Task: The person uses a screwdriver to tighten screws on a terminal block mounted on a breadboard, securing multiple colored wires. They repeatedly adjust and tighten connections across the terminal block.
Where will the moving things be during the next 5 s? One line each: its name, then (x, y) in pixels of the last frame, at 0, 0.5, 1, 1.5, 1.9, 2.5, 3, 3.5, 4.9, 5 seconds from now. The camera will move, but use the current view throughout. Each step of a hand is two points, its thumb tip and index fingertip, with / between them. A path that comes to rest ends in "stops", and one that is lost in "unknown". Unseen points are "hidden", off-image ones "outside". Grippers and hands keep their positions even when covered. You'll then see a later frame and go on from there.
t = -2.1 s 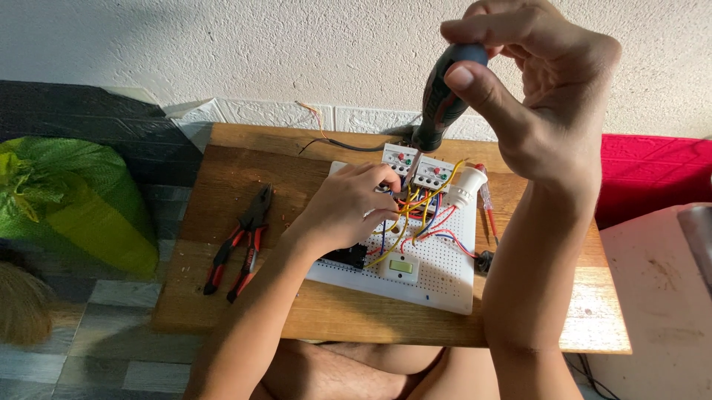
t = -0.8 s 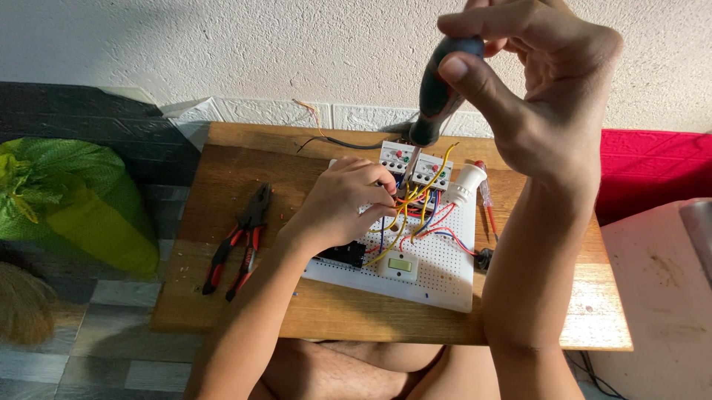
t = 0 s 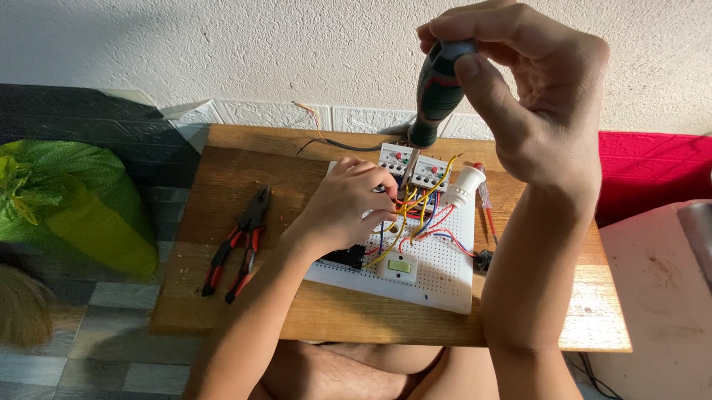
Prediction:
left hand: (397, 213)/(387, 215) (393, 216)/(387, 224) (385, 203)/(381, 221) (381, 202)/(384, 217) (391, 203)/(384, 218) stops
right hand: (461, 53)/(440, 31) (459, 55)/(438, 30) (462, 53)/(439, 30) (445, 65)/(448, 34) (442, 66)/(440, 43) (461, 62)/(441, 28) (462, 69)/(435, 43) (443, 70)/(440, 31) (442, 62)/(453, 14) (441, 63)/(456, 13)

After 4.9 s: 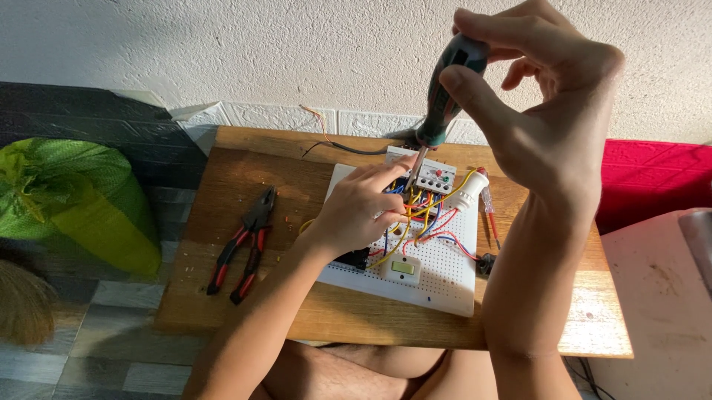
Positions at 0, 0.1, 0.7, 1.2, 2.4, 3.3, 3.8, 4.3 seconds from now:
green and black screwdriver: (438, 114) (438, 115) (439, 114) (439, 118) (435, 125) (434, 131) (438, 121) (431, 125)
right hand: (449, 69)/(460, 24) (448, 70)/(463, 23) (436, 72)/(462, 22) (453, 90)/(465, 27) (450, 80)/(462, 48) (452, 90)/(465, 67) (447, 69)/(471, 54) (379, 91)/(467, 77)

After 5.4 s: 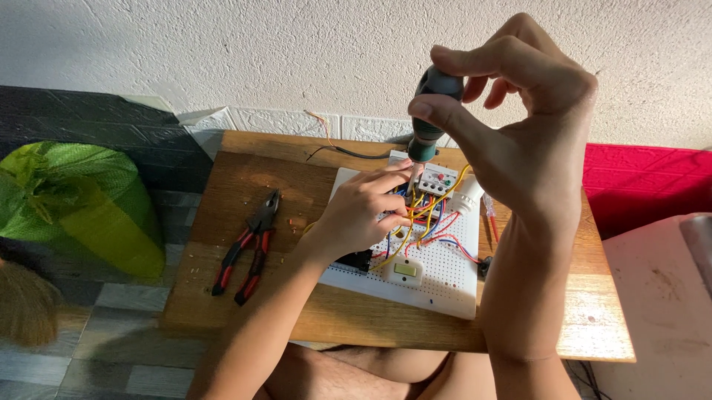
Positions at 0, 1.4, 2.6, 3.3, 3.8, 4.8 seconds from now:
green and black screwdriver: (428, 131) (423, 129) (423, 117) (432, 114) (441, 115) (475, 130)
left hand: (407, 215)/(399, 219) (409, 219)/(397, 219) (404, 217)/(387, 224) (410, 217)/(393, 222) (410, 214)/(397, 220) (421, 219)/(410, 223)
right hand: (408, 98)/(439, 63) (412, 87)/(437, 73) (454, 68)/(474, 47) (461, 64)/(482, 43) (457, 69)/(478, 53) (467, 83)/(485, 56)

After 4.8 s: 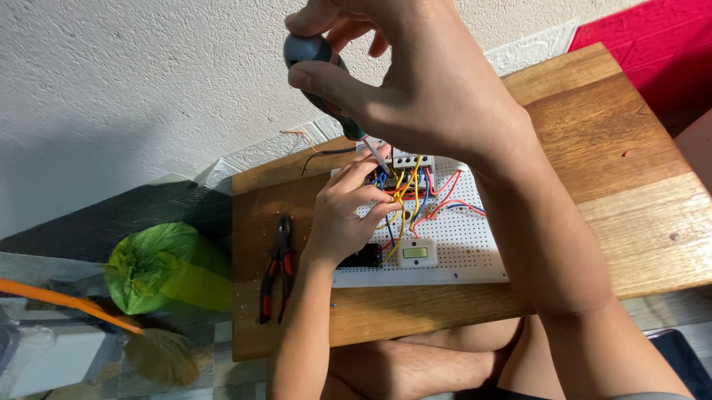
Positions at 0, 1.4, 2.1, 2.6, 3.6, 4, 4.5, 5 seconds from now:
green and black screwdriver: (342, 111) (305, 129) (311, 127) (318, 125) (300, 135) (303, 129) (306, 132) (288, 138)
right hand: (303, 71)/(298, 35) (284, 86)/(290, 59) (298, 69)/(299, 50) (299, 76)/(307, 53) (271, 92)/(257, 68) (265, 84)/(265, 64) (283, 86)/(269, 58) (250, 94)/(243, 68)

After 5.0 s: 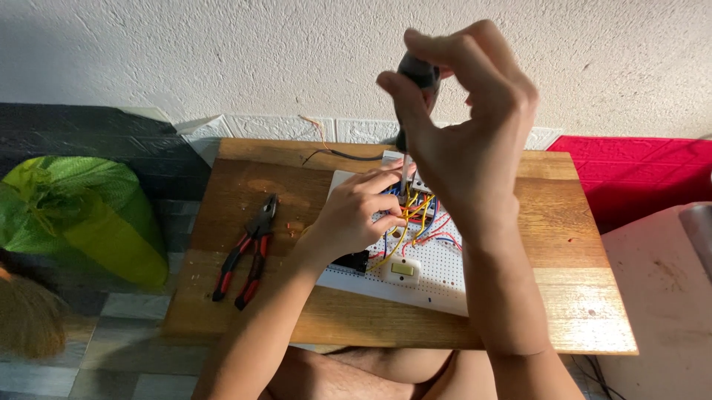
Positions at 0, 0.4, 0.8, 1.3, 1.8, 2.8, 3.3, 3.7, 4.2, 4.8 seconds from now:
green and black screwdriver: (404, 124) (408, 131) (402, 130) (398, 112) (403, 132) (398, 129) (402, 131) (397, 129) (398, 134) (424, 119)
right hand: (386, 72)/(408, 47) (415, 99)/(403, 71) (392, 97)/(394, 64) (348, 95)/(383, 58) (407, 103)/(400, 72) (385, 97)/(390, 67) (400, 103)/(404, 73) (375, 96)/(387, 61) (360, 108)/(390, 70) (428, 75)/(443, 48)

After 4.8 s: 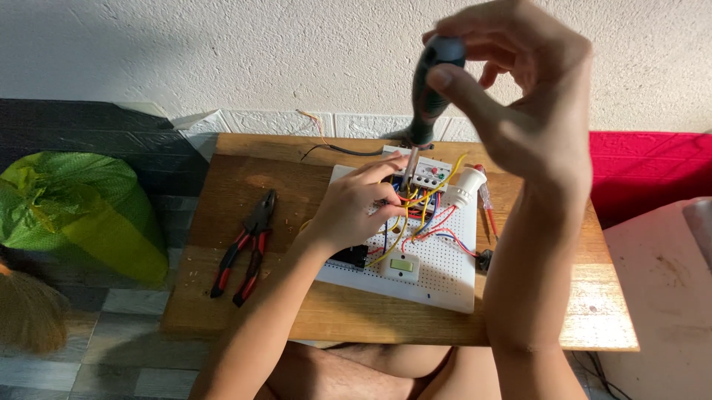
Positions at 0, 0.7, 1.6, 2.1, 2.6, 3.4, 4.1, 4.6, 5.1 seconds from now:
green and black screwdriver: (424, 113) (411, 120) (402, 105) (407, 119) (401, 106) (402, 117) (393, 120) (396, 131) (552, 121)
right hand: (428, 67)/(444, 38) (375, 89)/(404, 45) (337, 93)/(397, 56) (409, 95)/(425, 53) (361, 79)/(398, 62) (396, 80)/(410, 53) (353, 105)/(384, 64) (351, 139)/(361, 85) (593, 31)/(582, 48)

